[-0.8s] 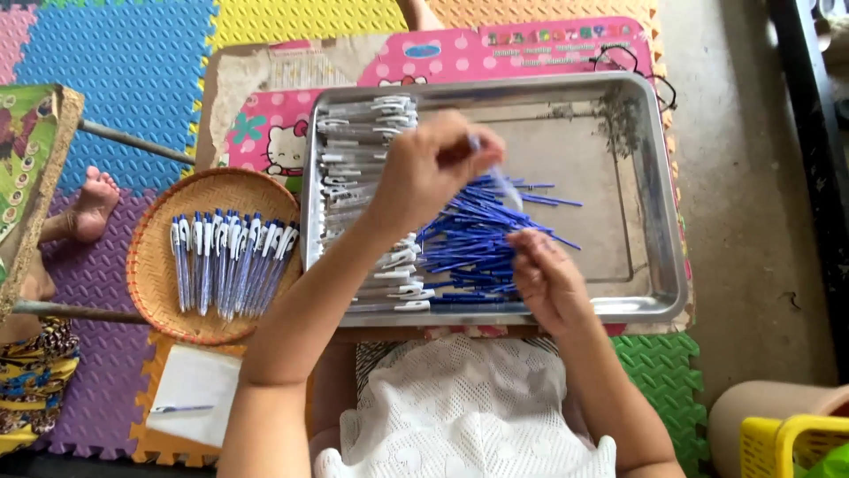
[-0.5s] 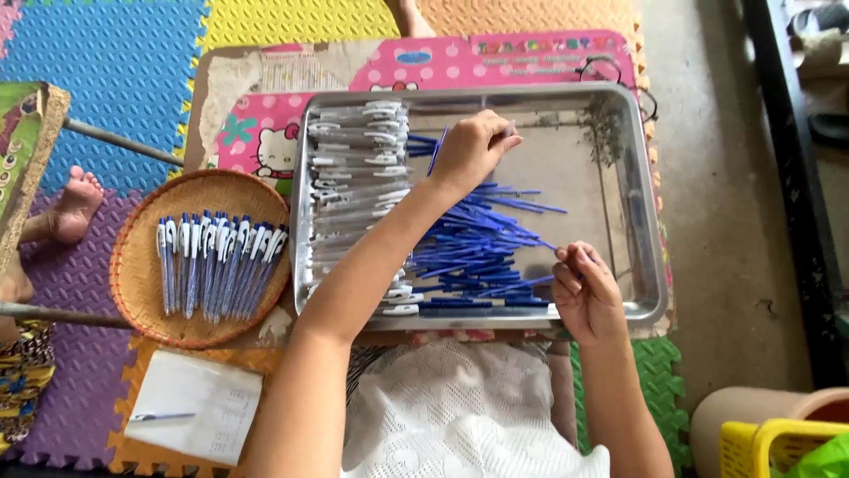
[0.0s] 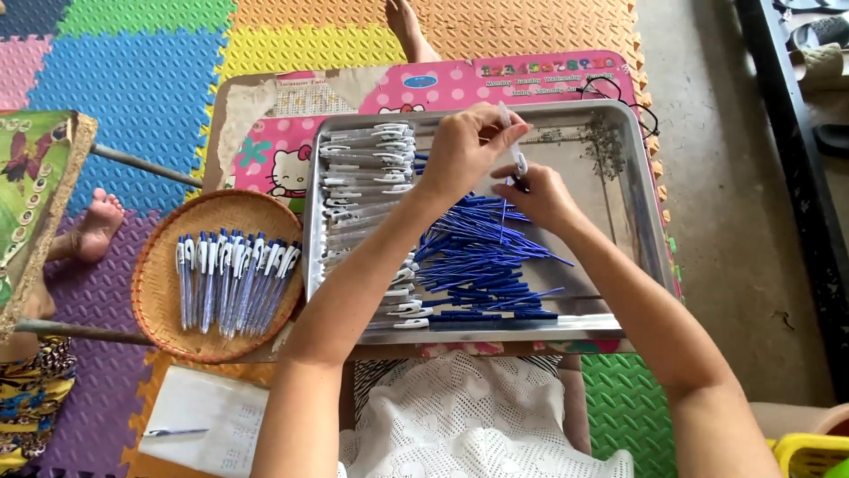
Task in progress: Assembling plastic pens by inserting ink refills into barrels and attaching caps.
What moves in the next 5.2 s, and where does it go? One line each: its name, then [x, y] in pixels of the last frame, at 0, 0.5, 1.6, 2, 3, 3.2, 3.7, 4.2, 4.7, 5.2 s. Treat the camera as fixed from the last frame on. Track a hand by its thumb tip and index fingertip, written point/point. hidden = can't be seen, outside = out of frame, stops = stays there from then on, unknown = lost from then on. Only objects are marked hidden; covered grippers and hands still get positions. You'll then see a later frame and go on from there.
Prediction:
clear pen barrel with white clip: [513, 142] [466, 158] [490, 239] [492, 242] [425, 228] [427, 233] [465, 255] [506, 296] [459, 227] [456, 210]
thin blue ink refill: hidden hidden [618, 257] [619, 258] [534, 272] [527, 274] [492, 260] hidden hidden hidden
dark blue pen plunger cap: [520, 185] hidden [695, 290] [692, 291] [592, 302] [580, 304] [573, 284] [564, 255] [530, 234] [498, 239]
left hand: [521, 125]/[519, 130] [479, 175]/[481, 174] [530, 254]/[531, 249] [529, 257]/[534, 250] [402, 206]/[403, 192] [401, 211]/[402, 194] [438, 246]/[440, 226] [500, 314]/[521, 303] [472, 267]/[489, 259] [478, 251]/[488, 244]
right hand: [500, 189]/[502, 167] [504, 184]/[510, 167] [677, 265]/[675, 264] [673, 264]/[671, 262] [574, 281]/[580, 282] [563, 283]/[570, 285] [536, 264]/[534, 260] [534, 254]/[506, 235] [549, 194]/[501, 188] [501, 238]/[482, 213]

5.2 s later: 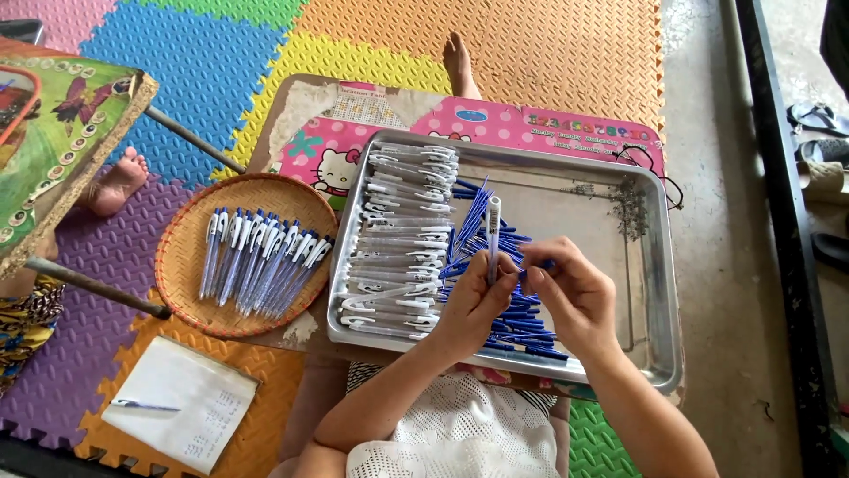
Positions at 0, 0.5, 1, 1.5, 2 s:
clear pen barrel with white clip: [494, 238] [515, 277] [523, 282] [526, 279] [535, 269]
dark blue pen plunger cap: [533, 271] [585, 237] [577, 245] [553, 245] [562, 242]
left hand: [508, 279]/[518, 274] [511, 304]/[527, 293] [506, 311]/[523, 297] [508, 316]/[528, 312] [512, 311]/[529, 298]
right hand: [536, 270]/[522, 244] [588, 244]/[579, 224] [566, 251]/[564, 238] [568, 230]/[546, 227] [521, 296]/[530, 222]

